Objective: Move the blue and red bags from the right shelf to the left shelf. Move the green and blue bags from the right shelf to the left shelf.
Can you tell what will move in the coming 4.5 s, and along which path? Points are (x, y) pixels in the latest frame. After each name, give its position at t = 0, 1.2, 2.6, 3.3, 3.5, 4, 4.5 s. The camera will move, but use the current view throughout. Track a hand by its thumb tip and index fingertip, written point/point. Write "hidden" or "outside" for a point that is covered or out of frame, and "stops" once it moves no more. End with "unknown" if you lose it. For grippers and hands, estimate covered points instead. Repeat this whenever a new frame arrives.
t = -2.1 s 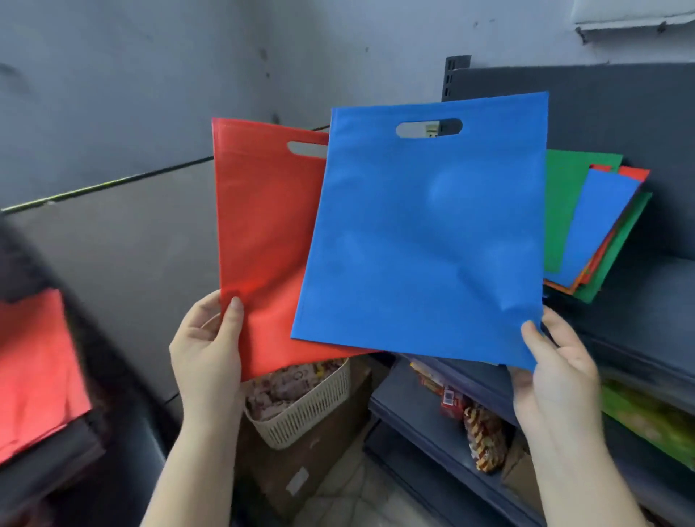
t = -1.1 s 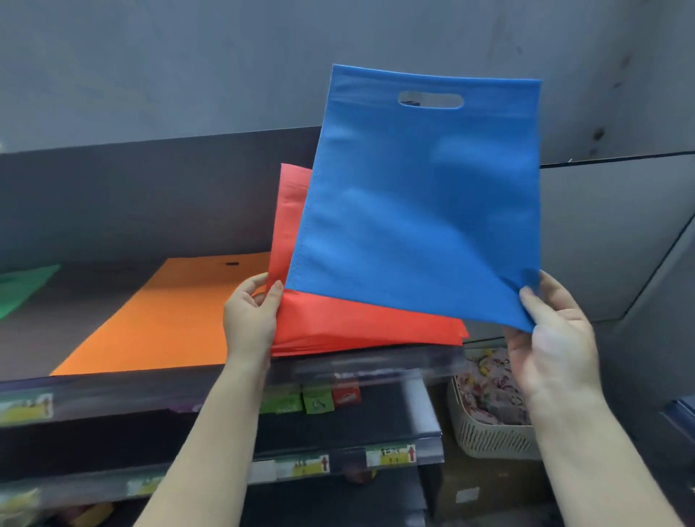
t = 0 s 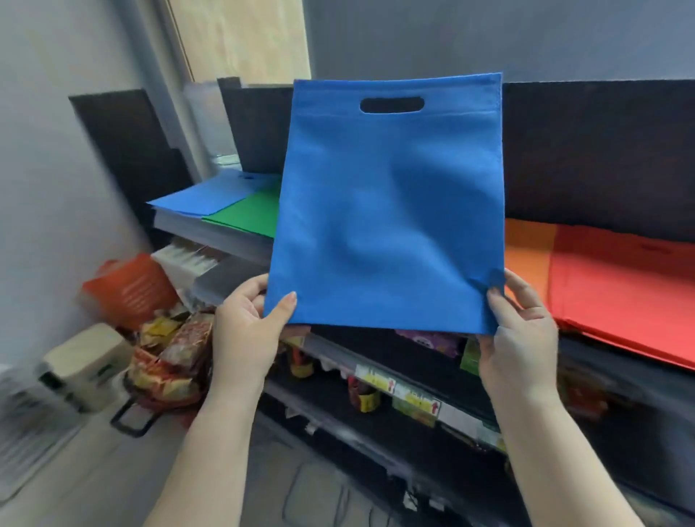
blue tote bag: (391, 206) (90, 182) (232, 203) (232, 203) hidden hidden hidden
left hand: (292, 293)/(291, 278) outside (167, 189)/(174, 183) (255, 218)/(280, 196) (295, 258)/(328, 226) (577, 362)/(647, 318) outside
right hand: (490, 286)/(493, 267) (125, 226)/(117, 216) (206, 194)/(225, 181) (258, 247)/(289, 227) (299, 312)/(352, 280) outside unknown

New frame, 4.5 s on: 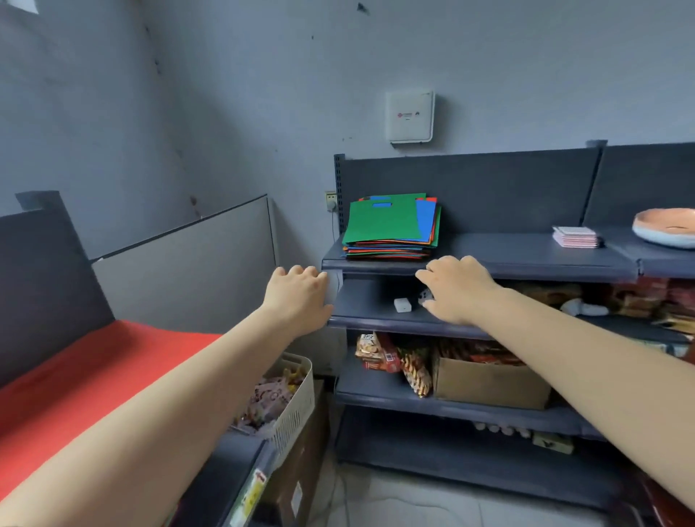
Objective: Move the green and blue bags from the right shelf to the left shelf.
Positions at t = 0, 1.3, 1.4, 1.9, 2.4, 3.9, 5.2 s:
green tote bag: (382, 219) (382, 219) (386, 218) (403, 211) (421, 203) (182, 213) hidden
blue tote bag: (426, 218) (426, 218) (426, 218) (426, 218) (371, 223) (133, 246) hidden
left hand: (333, 299)/(322, 279) (375, 234)/(368, 232) (376, 234)/(372, 231) (375, 228)/(372, 225) (364, 233)/(354, 229) (76, 315)/(33, 313) unknown
right hand: (417, 295)/(418, 270) (413, 231)/(424, 238) (414, 232)/(425, 233) (439, 220)/(436, 219) (459, 224)/(452, 216) (270, 251)/(270, 238) unknown

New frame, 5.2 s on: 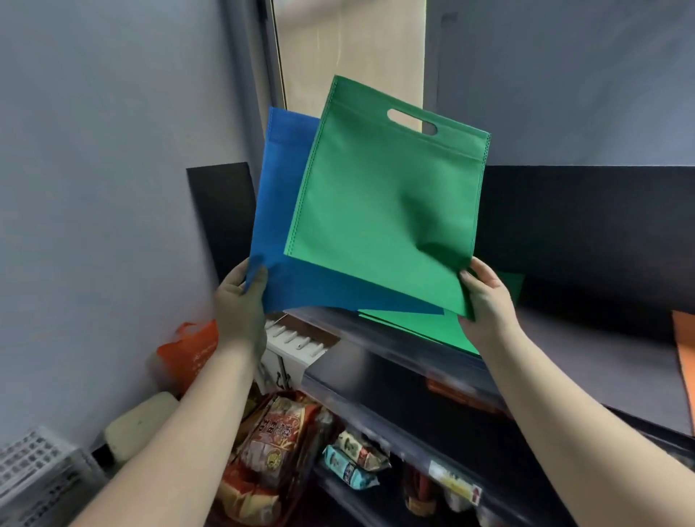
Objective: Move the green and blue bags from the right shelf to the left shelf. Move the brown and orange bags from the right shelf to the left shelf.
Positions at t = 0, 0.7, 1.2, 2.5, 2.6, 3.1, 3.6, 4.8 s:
green tote bag: (389, 196) (393, 189) (402, 197) (463, 311) (463, 311) (463, 311) hidden hidden
blue tote bag: (285, 223) (321, 237) (340, 273) (329, 270) (329, 270) hidden hidden hidden
left hand: (260, 266)/(260, 252) (279, 243)/(281, 238) (297, 264)/(296, 259) (433, 266)/(430, 254) (477, 265)/(471, 250) outside unknown
right hand: (456, 276)/(453, 256) (431, 244)/(429, 228) (430, 250)/(429, 235) (541, 302)/(560, 296) (582, 297)/(604, 288) outside unknown

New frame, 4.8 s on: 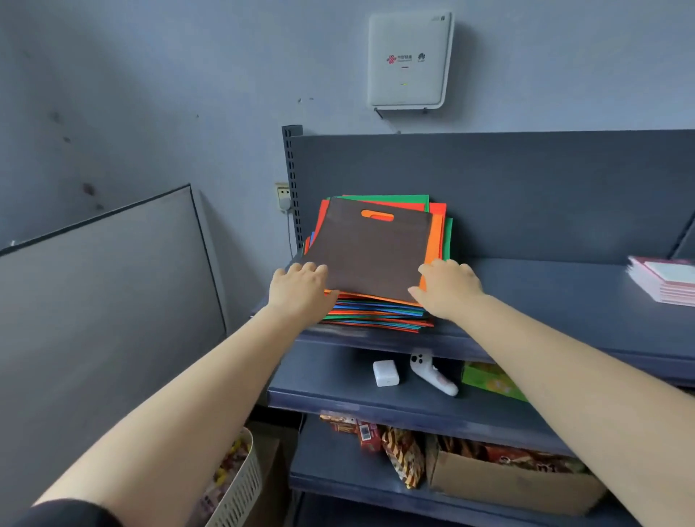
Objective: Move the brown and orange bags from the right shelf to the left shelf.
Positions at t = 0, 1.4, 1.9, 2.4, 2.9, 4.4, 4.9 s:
brown tote bag: (369, 248) (424, 242) (433, 230) (408, 207) (249, 241) hidden hidden
orange tote bag: (434, 241) (349, 249) (346, 253) (290, 203) outside hidden hidden
left hand: (337, 286)/(321, 273) (347, 269)/(330, 262) (314, 253)/(316, 253) (243, 242)/(246, 233) outside unknown
right hand: (408, 283)/(422, 271) (491, 252)/(491, 248) (500, 249)/(502, 239) (480, 245)/(480, 229) (352, 284)/(352, 263) unknown

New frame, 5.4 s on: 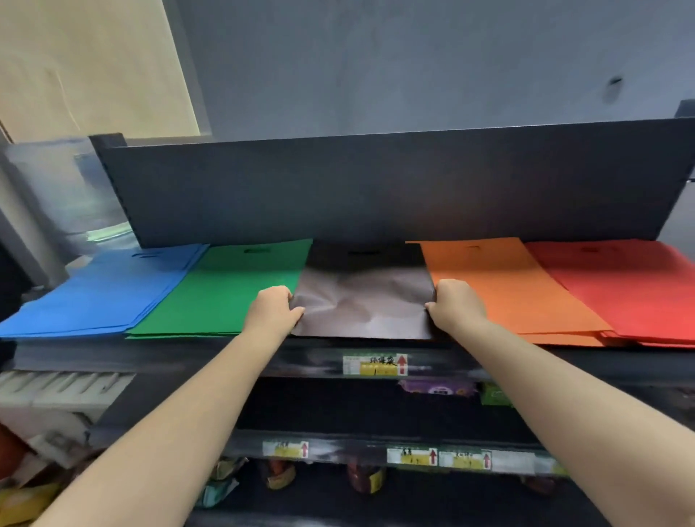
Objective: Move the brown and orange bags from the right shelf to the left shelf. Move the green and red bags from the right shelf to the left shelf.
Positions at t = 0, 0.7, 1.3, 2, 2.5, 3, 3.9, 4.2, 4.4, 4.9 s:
brown tote bag: (364, 291) (388, 326) stops
left hand: (300, 306)/(287, 301) (450, 254)/(441, 239) outside outside outside outside outside outside outside outside
right hand: (431, 300)/(438, 302) (545, 261)/(563, 242) outside unknown

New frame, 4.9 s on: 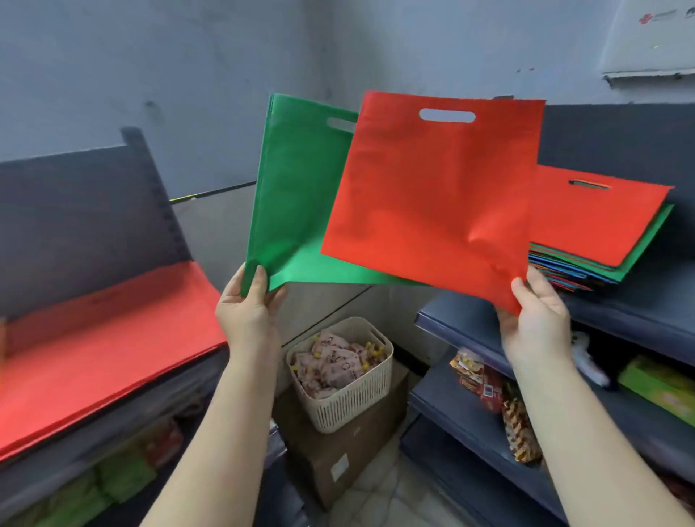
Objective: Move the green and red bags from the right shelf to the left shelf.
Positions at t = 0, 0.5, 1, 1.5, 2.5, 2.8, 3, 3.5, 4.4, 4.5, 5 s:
red tote bag: (437, 198) (189, 228) outside outside hidden outside outside outside (129, 336) stops
green tote bag: (299, 196) outside hidden hidden hidden hidden hidden hidden hidden hidden hidden
left hand: (261, 269)/(257, 257) outside unknown
right hand: (508, 279)/(510, 254) (264, 318)/(242, 300) outside outside unknown

